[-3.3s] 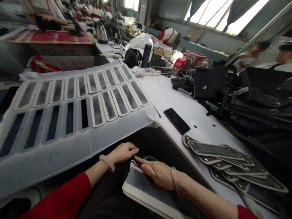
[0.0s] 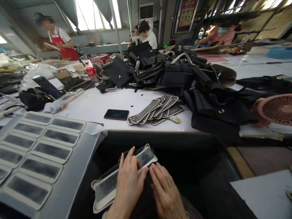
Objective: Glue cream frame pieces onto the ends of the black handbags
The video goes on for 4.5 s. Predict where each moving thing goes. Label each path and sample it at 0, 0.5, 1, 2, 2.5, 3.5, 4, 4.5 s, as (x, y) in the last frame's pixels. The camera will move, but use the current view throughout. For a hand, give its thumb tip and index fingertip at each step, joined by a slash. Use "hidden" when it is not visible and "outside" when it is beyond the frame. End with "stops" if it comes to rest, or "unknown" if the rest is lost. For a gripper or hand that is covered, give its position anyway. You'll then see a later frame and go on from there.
black handbag with cream frame: (122, 179) (123, 176) (124, 173) (127, 177) (123, 176) (132, 173) (142, 160) (137, 164)
left hand: (142, 167)/(141, 170) (131, 177)/(132, 182) (119, 189)/(120, 193) (105, 198)/(114, 190) unknown
right hand: (158, 184)/(150, 170) (146, 189)/(140, 175) (134, 202)/(126, 186) outside/(104, 206) (110, 212)/(102, 203) (150, 167)/(155, 152) (171, 139)/(173, 133) (167, 118)/(170, 115)

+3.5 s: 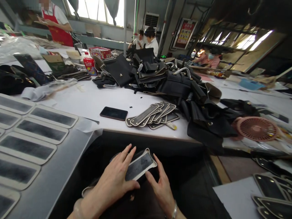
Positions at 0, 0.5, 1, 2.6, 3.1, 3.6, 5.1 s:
black handbag with cream frame: (130, 178) (142, 164) (138, 167) (135, 165) (133, 165) (131, 171) (136, 170)
yellow notched scraper tool: (170, 125) (170, 125) (171, 124) hidden hidden (163, 157) (161, 180)
left hand: (134, 180)/(136, 148) (144, 173)/(149, 140) (161, 145)/(160, 158) (165, 142)/(160, 165) (165, 148)/(156, 167) (152, 165)/(159, 166) (153, 162)/(161, 148)
right hand: (149, 171)/(154, 156) (170, 145)/(171, 139) (165, 123)/(168, 121) unknown

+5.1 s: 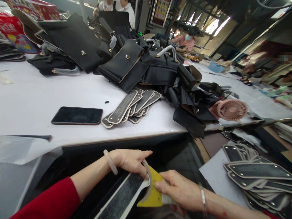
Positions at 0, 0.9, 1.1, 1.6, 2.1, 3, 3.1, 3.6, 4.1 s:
black handbag with cream frame: (124, 198) (123, 197) (121, 199) (110, 216) (116, 213) (119, 208) (120, 208) (117, 213) (121, 203)
yellow notched scraper tool: (157, 193) (153, 194) (147, 193) (138, 197) (154, 173) (139, 153) (136, 154) (162, 155) (141, 158)
left hand: (147, 181)/(152, 151) (142, 182)/(152, 148) (143, 176)/(152, 147) (136, 164)/(140, 161) (137, 167)/(141, 164) (139, 167)/(143, 170) (139, 168)/(143, 171) (136, 167)/(136, 163) (132, 167)/(126, 145)
right hand: (156, 185)/(157, 193) (149, 185)/(152, 195) (143, 183)/(148, 193) (139, 187)/(137, 217) (149, 173)/(141, 175) (137, 154)/(128, 175) (135, 154)/(126, 175) (160, 157)/(159, 159) (132, 154)/(140, 150)

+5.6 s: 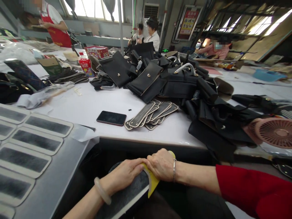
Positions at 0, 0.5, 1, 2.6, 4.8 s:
black handbag with cream frame: (125, 196) (117, 206) (120, 202) (116, 217) hidden
yellow notched scraper tool: (155, 175) (157, 180) (158, 161) (159, 161) (73, 206)
left hand: (145, 165)/(152, 167) (144, 164)/(149, 167) (143, 165)/(149, 168) (80, 190)/(98, 174) unknown
right hand: (145, 161)/(152, 165) (148, 165)/(154, 172) (156, 154)/(148, 154) (155, 168)/(156, 153) outside/(73, 208)

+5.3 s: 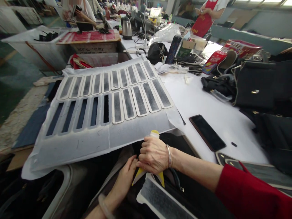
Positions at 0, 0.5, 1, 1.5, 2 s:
black handbag with cream frame: hidden (166, 205) (167, 208) (150, 189) (149, 200)
yellow notched scraper tool: (151, 164) (154, 164) (157, 167) (155, 156) (161, 169)
right hand: (136, 165)/(147, 162) (137, 166)/(148, 163) (139, 165)/(149, 164) (138, 166)/(146, 168) (141, 171)/(149, 174)

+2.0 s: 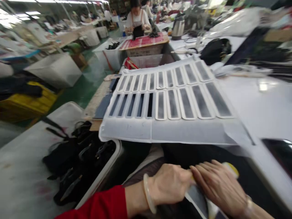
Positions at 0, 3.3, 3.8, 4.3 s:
yellow notched scraper tool: (217, 179) (185, 209) (186, 207) (184, 205)
right hand: (192, 171)/(197, 179) (188, 196)/(168, 183) (190, 196)/(169, 181) (188, 193)/(168, 179)

